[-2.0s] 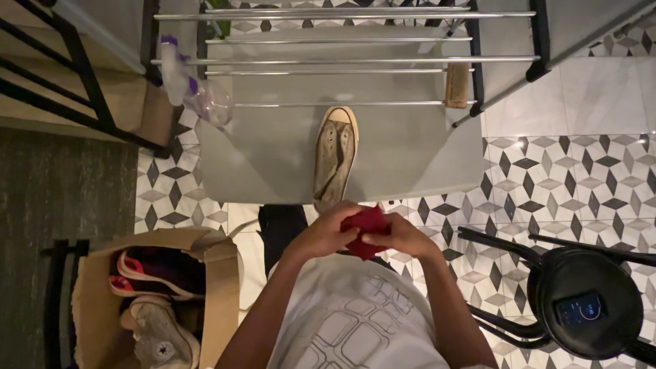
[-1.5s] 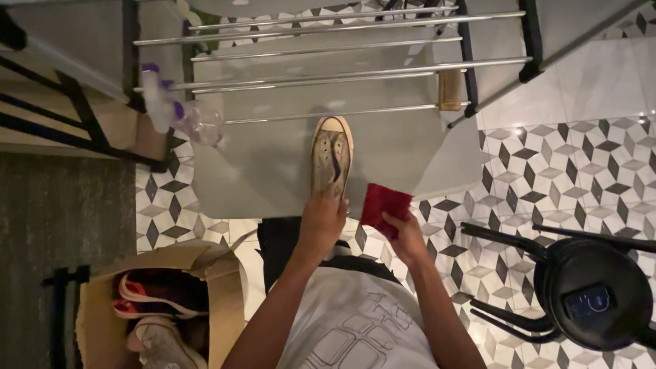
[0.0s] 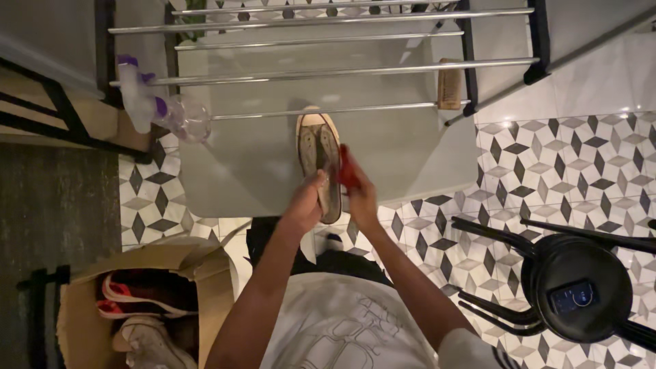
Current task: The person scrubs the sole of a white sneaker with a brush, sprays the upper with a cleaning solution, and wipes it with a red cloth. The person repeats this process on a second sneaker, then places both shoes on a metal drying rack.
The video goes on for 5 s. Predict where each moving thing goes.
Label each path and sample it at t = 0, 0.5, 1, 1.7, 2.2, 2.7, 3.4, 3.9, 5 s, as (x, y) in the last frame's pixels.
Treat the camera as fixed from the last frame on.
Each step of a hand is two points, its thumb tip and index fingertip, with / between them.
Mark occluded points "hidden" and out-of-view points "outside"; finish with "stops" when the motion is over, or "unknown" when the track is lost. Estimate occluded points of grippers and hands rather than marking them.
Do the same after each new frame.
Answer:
off-white high-top sneaker without laces: (320, 164) (315, 164) (317, 163) (313, 162) (313, 155) (318, 148) (336, 162) (359, 151) (345, 163)
red cloth: (348, 169) (353, 155) (343, 201) (351, 199) (337, 241) (352, 179) (372, 174) (354, 179) (351, 201)
left hand: (321, 170)/(335, 164) (330, 183)/(325, 185) (325, 178)/(327, 173) (320, 171)/(322, 165) (323, 160)/(322, 161) (346, 192)/(339, 186) (351, 139)/(344, 154) (330, 144)/(345, 141) (318, 178)/(345, 168)
right hand: (345, 194)/(345, 163) (353, 170)/(354, 141) (355, 201)/(336, 184) (351, 211)/(344, 187) (348, 234)/(334, 227) (353, 188)/(352, 169) (363, 199)/(361, 168) (354, 202)/(344, 178) (354, 215)/(354, 190)

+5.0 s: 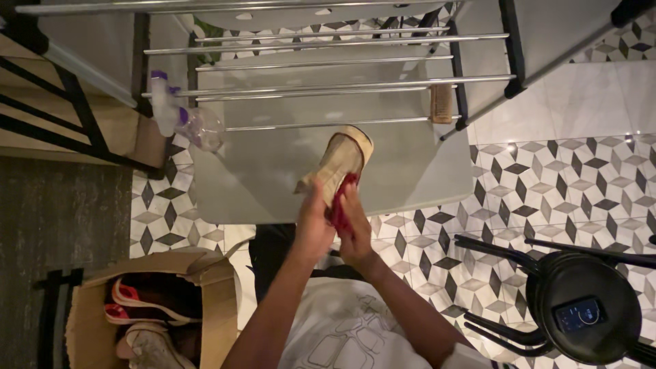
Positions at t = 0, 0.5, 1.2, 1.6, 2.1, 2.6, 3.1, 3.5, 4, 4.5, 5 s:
off-white high-top sneaker without laces: (338, 169) (363, 173) (394, 168) (352, 162) (309, 168) (307, 194) (323, 195) (320, 194) (316, 188) (316, 191) (315, 184)
red cloth: (343, 203) (377, 200) (431, 203) (384, 201) (363, 204) (336, 214) (371, 200) (347, 245) (376, 189) (338, 189) (318, 184)
left hand: (313, 182)/(339, 174) (349, 188)/(376, 179) (371, 178)/(397, 163) (314, 163)/(343, 147) (263, 166)/(288, 146) (276, 164)/(283, 153) (315, 173)/(313, 166) (309, 172)/(306, 167) (311, 169)/(321, 169) (302, 174)/(319, 172) (302, 166)/(322, 171)
right hand: (347, 217)/(345, 192) (384, 215)/(379, 189) (424, 219)/(437, 193) (388, 219)/(383, 192) (371, 217)/(365, 193) (350, 223)/(339, 203) (381, 204)/(377, 198) (360, 246)/(351, 239) (379, 200)/(376, 186) (348, 208)/(336, 179) (330, 205)/(324, 181)

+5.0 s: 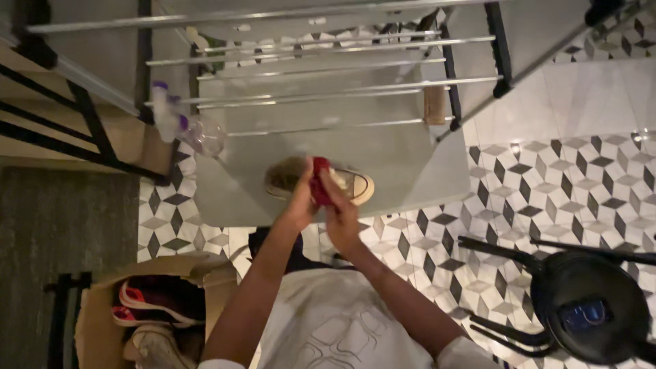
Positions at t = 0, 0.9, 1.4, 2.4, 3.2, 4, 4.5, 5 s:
red cloth: (321, 181) (354, 202) (375, 208) (373, 232) (264, 170) (202, 103) (183, 100) (190, 98)
wooden scrub brush: (434, 105) (434, 105) (434, 105) (434, 105) (434, 105) (434, 105) (434, 105) (409, 84)
left hand: (305, 164)/(325, 170) (286, 171)/(283, 174) (368, 207)/(356, 189) (369, 248)/(356, 243) (244, 225)/(245, 209) (222, 163)/(220, 157) (224, 193)/(228, 186) (213, 208)/(219, 201)
right hand: (333, 202)/(326, 177) (369, 214)/(356, 198) (389, 210)/(380, 199) (413, 217)/(375, 208) (253, 147)/(251, 137) (174, 107)/(169, 92) (171, 115)/(155, 92) (380, 110)/(386, 82)

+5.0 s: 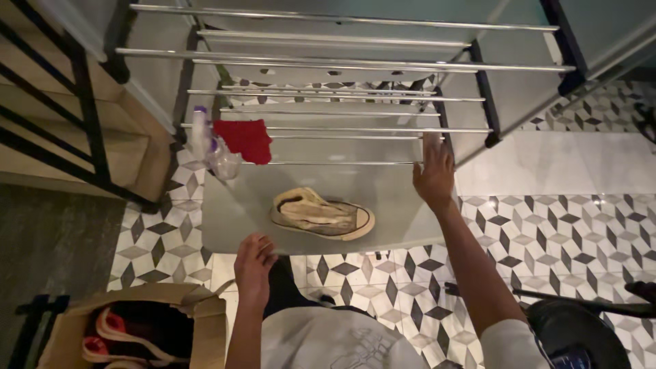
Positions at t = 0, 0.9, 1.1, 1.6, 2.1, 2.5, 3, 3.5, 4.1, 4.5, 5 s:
off-white high-top sneaker without laces: (322, 215) (322, 215) (322, 215) (322, 215) (328, 216) (331, 219) (349, 234) (252, 159) outside outside outside
wooden scrub brush: (432, 147) (303, 148) (283, 138) hidden hidden hidden hidden hidden hidden hidden hidden
left hand: (253, 242)/(257, 236) (275, 229)/(282, 225) (273, 230)/(279, 229) (267, 226)/(271, 223) (290, 240)/(280, 210) (291, 233)/(285, 212) (315, 298)/(300, 251) (292, 302)/(248, 256) outside outside outside
right hand: (417, 167)/(426, 144) (295, 166)/(287, 146) (277, 161)/(274, 138) (273, 169)/(271, 149) (368, 249)/(375, 213) (377, 239)/(381, 221) (415, 223)/(412, 206) (436, 68)/outside outside outside outside

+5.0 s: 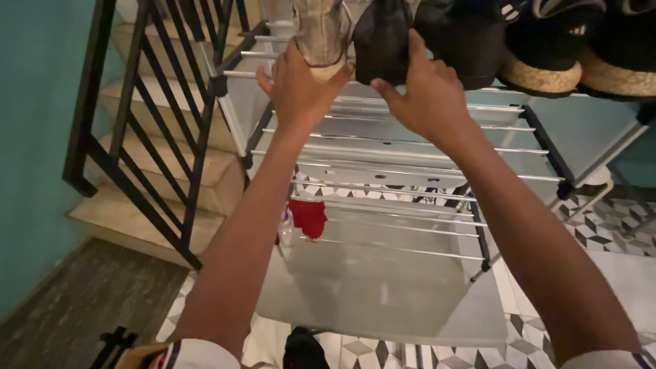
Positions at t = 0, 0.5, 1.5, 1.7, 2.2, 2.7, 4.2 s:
off-white high-top sneaker without laces: (322, 31) (324, 35) (316, 34) (316, 35) (307, 67) hidden hidden
left hand: (353, 70)/(300, 34) (349, 76)/(290, 39) (338, 78)/(294, 43) (340, 80)/(284, 40) (282, 319)/(264, 303) outside outside
right hand: (377, 84)/(420, 25) (367, 91)/(421, 39) (371, 91)/(418, 40) (365, 92)/(416, 37) (389, 308)/(394, 283) (359, 334)/(356, 331) outside

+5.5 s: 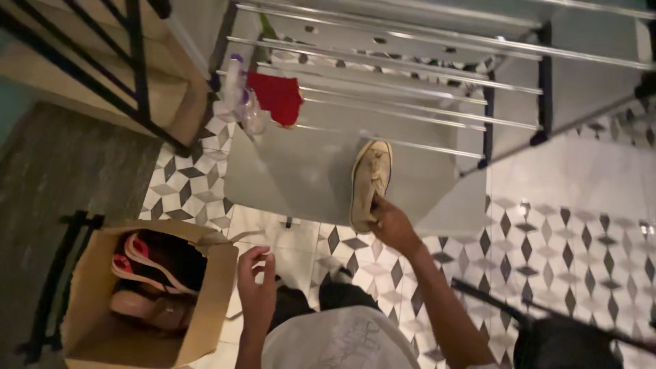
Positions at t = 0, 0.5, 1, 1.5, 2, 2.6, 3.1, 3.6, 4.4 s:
wooden scrub brush: (295, 106) (295, 106) (282, 111) (268, 116) (292, 139) (437, 219) (458, 259) (474, 281) (432, 182)
left hand: (272, 257)/(267, 249) (304, 228)/(303, 224) (291, 133)/(256, 116) (288, 115)/(258, 99) (293, 160)/(287, 159) (386, 237)/(388, 220) (385, 140)/(370, 131) (404, 145)/(368, 132) (388, 172)/(376, 128)
right hand: (368, 224)/(368, 215) (380, 230)/(376, 209) (415, 248)/(414, 238) (406, 269)/(403, 261) (390, 256)/(384, 248) (441, 223)/(433, 214) (467, 262)/(450, 255) (485, 287)/(468, 278) (446, 188)/(429, 173)

